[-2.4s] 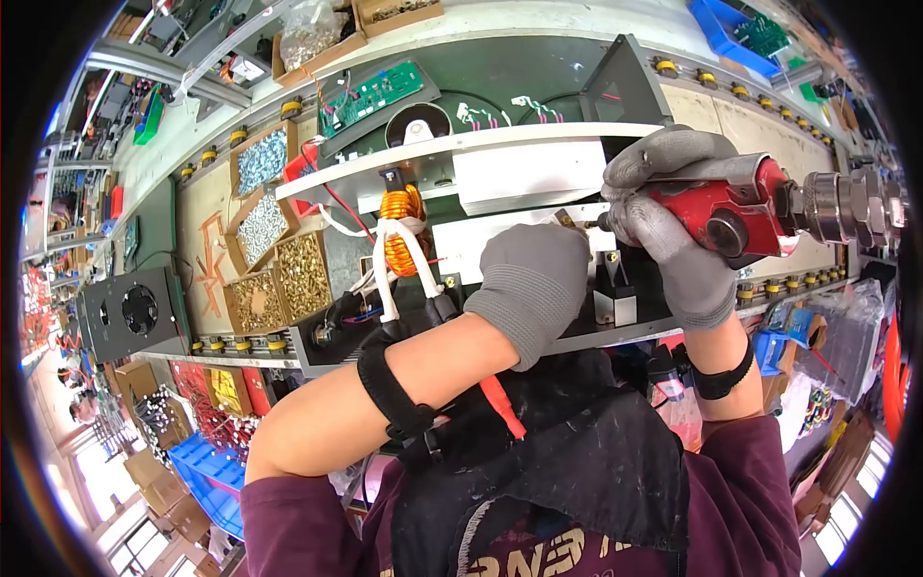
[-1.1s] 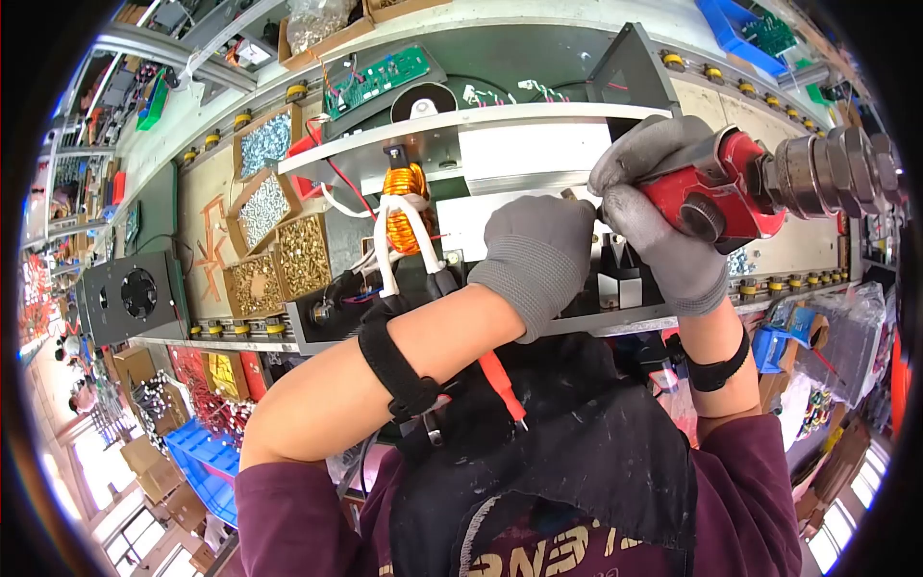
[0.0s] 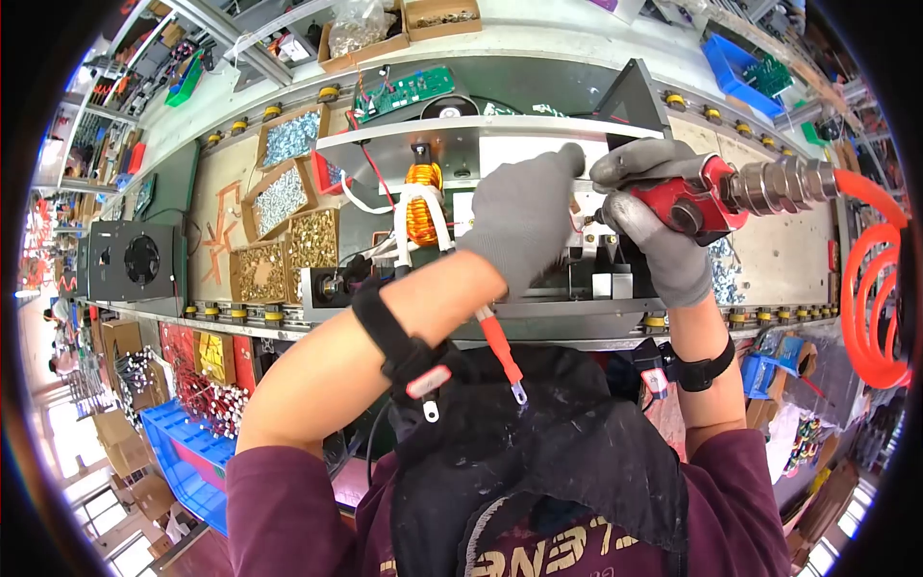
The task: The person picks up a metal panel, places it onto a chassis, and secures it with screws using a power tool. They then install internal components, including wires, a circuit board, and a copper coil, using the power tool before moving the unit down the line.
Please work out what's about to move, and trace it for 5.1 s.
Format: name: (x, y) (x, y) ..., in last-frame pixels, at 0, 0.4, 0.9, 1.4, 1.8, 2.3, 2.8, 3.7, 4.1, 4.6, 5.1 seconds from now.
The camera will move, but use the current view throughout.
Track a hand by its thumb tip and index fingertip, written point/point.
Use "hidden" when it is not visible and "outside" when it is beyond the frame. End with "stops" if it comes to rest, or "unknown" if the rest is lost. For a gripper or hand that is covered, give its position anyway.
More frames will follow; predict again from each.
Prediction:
red pneumatic screwdriver: (689, 202) (685, 192) (673, 187) (707, 203) (759, 232) (751, 220) (771, 223) (775, 216) (767, 228) (814, 301) (850, 315)
left hand: (556, 198)/(555, 170) (539, 195)/(525, 194) (279, 142)/(287, 142) (347, 275)/(348, 271) (375, 221)/(382, 208) (396, 295)/(398, 269) (394, 285)/(399, 279) (317, 265)/(314, 257) (312, 267)/(309, 260) (271, 232)/(276, 213) (617, 174)/(603, 220)
right hand: (612, 203)/(625, 168) (616, 196)/(630, 160) (620, 176)/(628, 140) (671, 185)/(682, 153) (742, 210)/(745, 191) (722, 194)/(725, 178) (742, 210)/(750, 173) (839, 244)/(811, 174) (822, 238)/(823, 167) (863, 338)/(851, 251) (872, 375)/(892, 299)

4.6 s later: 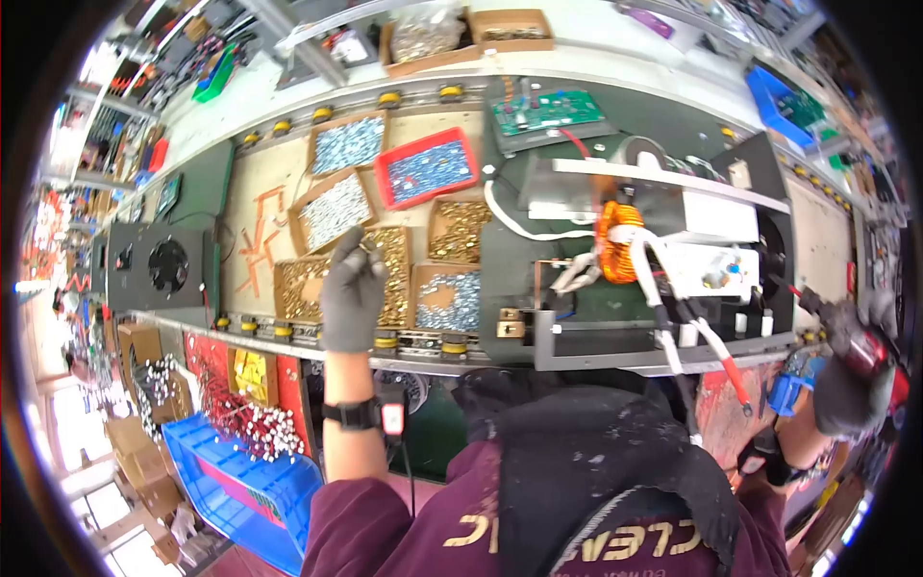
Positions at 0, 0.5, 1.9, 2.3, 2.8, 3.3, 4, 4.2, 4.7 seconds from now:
red pneumatic screwdriver: (860, 346) (888, 369) (885, 411) hidden (884, 397) (874, 339) (839, 275) (838, 280) (842, 296)
white cable with red sleeve: (736, 381) (736, 381) (736, 381) (736, 381) (756, 365) (716, 198) (717, 253) (720, 252) (727, 262)
left hand: (361, 255)/(365, 232) (774, 259)/(744, 286) (799, 265)/(785, 292) (805, 267)/(785, 297) (743, 352)/(753, 337) (719, 206)/(708, 205) (710, 249)/(705, 241) (720, 248)/(710, 244) (728, 256)/(714, 255)

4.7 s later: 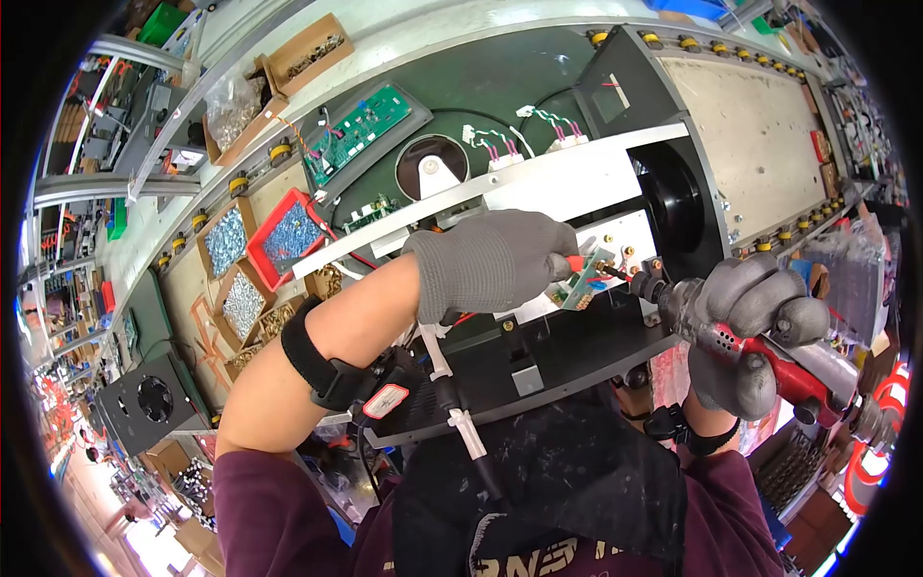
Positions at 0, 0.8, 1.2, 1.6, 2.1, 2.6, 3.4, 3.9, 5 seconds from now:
red pneumatic screwdriver: (761, 355) (739, 356) (741, 297) (799, 387) outside outside (850, 462) (847, 452) (816, 489)
white cable with red sleeve: (574, 264) (585, 264) (588, 246) (591, 230) stops
white cable with black sleeve: (487, 477) (487, 477) (487, 477) (487, 477) (487, 477) (487, 477) (487, 477) (487, 477) (530, 458)
left hand: (562, 266)/(554, 258) (562, 274)/(561, 256) (564, 235)/(563, 228) (558, 203)/(573, 196) (468, 282)/(503, 298) (504, 263)/(537, 336) (538, 221)/(543, 187) (586, 279)/(654, 237) (510, 461)/(545, 432)
right hand: (752, 391)/(783, 329) (710, 370)/(751, 318) (690, 282)/(739, 224) (771, 405)/(834, 305) unknown

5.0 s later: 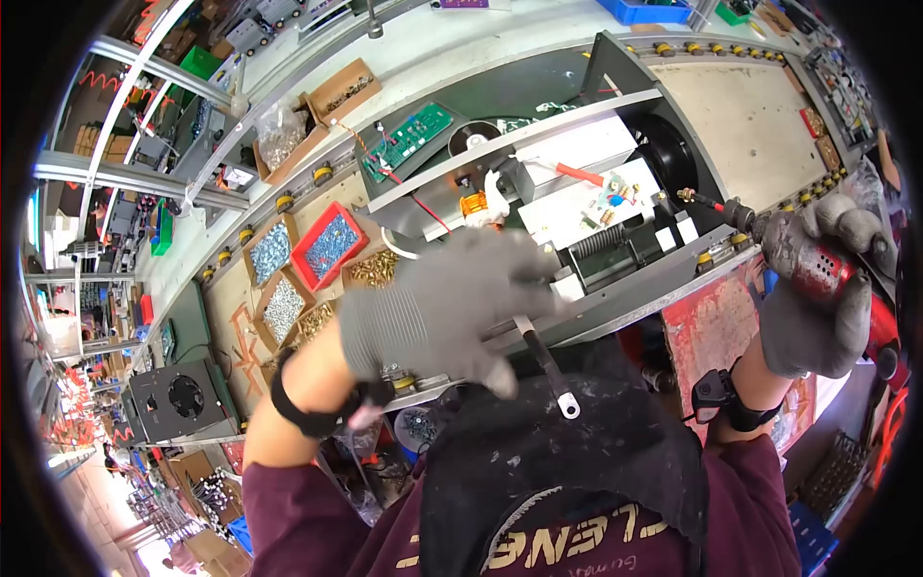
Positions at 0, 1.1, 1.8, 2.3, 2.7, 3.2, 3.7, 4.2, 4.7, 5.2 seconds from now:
red pneumatic screwdriver: (839, 280) (754, 155) (699, 162) (663, 128) (658, 135) (664, 133) (682, 108) (668, 108) (669, 100) (758, 136)
white cable with black sleeve: (547, 362) hidden hidden (580, 193) (575, 189) stops
left hand: (523, 344)/(552, 310) (549, 199)/(558, 190) (560, 197)/(570, 190) (558, 186)/(567, 177) (563, 183)/(577, 148) (555, 155)/(554, 142) (560, 152)/(557, 142) (563, 149)/(559, 142) (555, 188)/(581, 150) (477, 158)/(480, 109)
right hand: (858, 305)/(878, 241) (765, 164)/(755, 118) (676, 178)/(693, 135) (611, 136)/(618, 100) (605, 140)/(626, 117) (608, 139)/(629, 119) (657, 113)/(675, 76) (639, 121)/(648, 88) (628, 110)/(636, 80) (766, 138)/(752, 84)

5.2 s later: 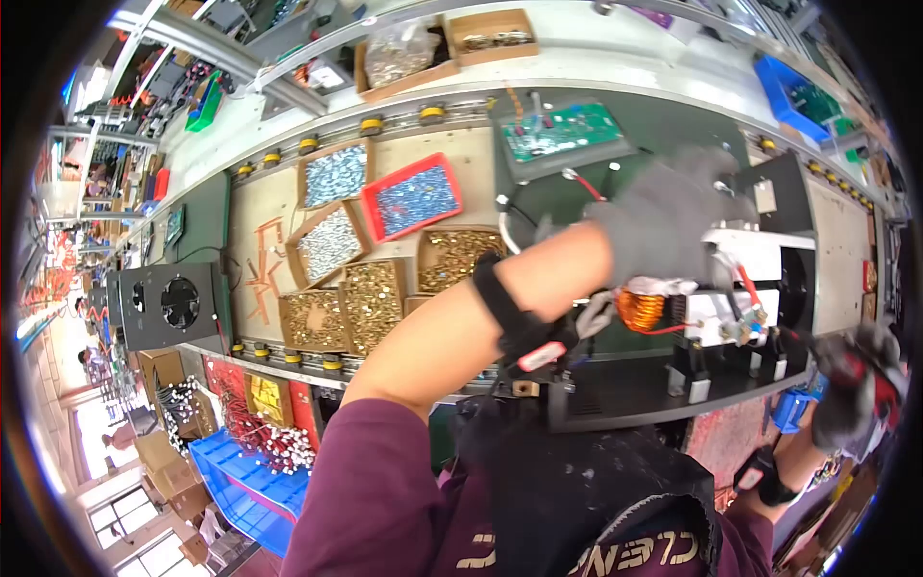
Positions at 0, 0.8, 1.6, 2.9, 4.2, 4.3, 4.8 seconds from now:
red pneumatic screwdriver: (862, 372) (761, 432) outside (453, 522) (841, 512) hidden (894, 336)
small yellow plate: hidden hidden hidden hidden (352, 339) (733, 346) (776, 279)
left hand: (701, 258)/(727, 211) (376, 194)/(397, 192) (702, 361)/(700, 374) (278, 403)/(284, 399) (332, 361)/(342, 354) (683, 360)/(658, 346) (775, 300)/(774, 261)
right hand: (867, 384)/(880, 332) (766, 477)/(822, 408) unknown

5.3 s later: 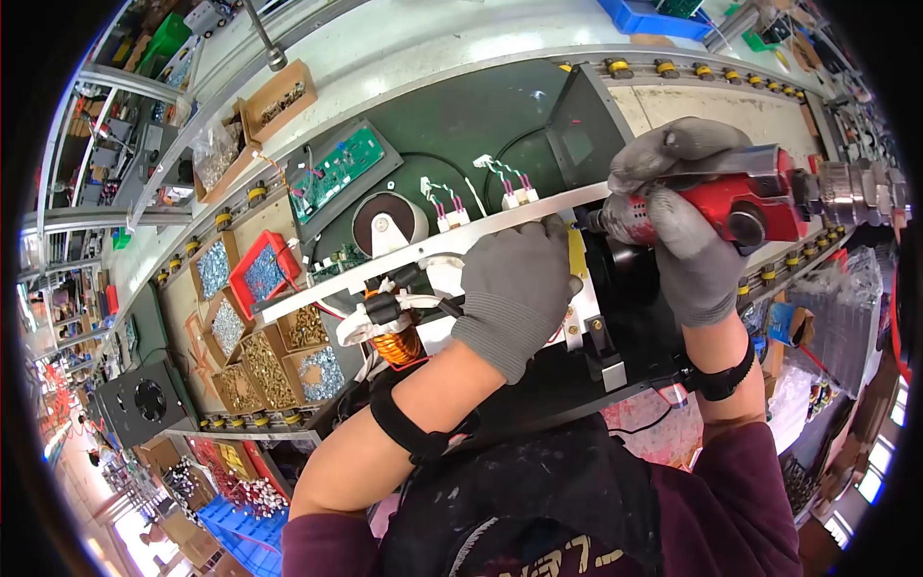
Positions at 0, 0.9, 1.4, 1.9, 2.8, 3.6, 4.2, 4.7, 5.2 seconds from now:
red pneumatic screwdriver: (714, 211) (789, 424) (767, 395) (768, 392) (774, 352) (660, 367) (632, 316) (652, 331) (683, 505)
small yellow plate: (577, 252) (589, 255) (589, 255) (589, 255) (580, 262) (558, 258) stops
left hand: (568, 283)/(547, 225) (562, 264)/(568, 252) (554, 232)/(568, 257) (556, 217)/(574, 271) (557, 266)/(584, 241) (494, 254)/(497, 236) (474, 274)/(495, 252) (489, 281)/(502, 292) (497, 271)/(513, 307)
right hand: (652, 200)/(666, 133) (780, 436)/(840, 314) (753, 450)/(829, 336) (772, 424)/(855, 296) (774, 377)/(811, 289) (617, 361)/(673, 312) (558, 297)/(587, 247) (570, 305)/(591, 282) (706, 531)/(773, 446)

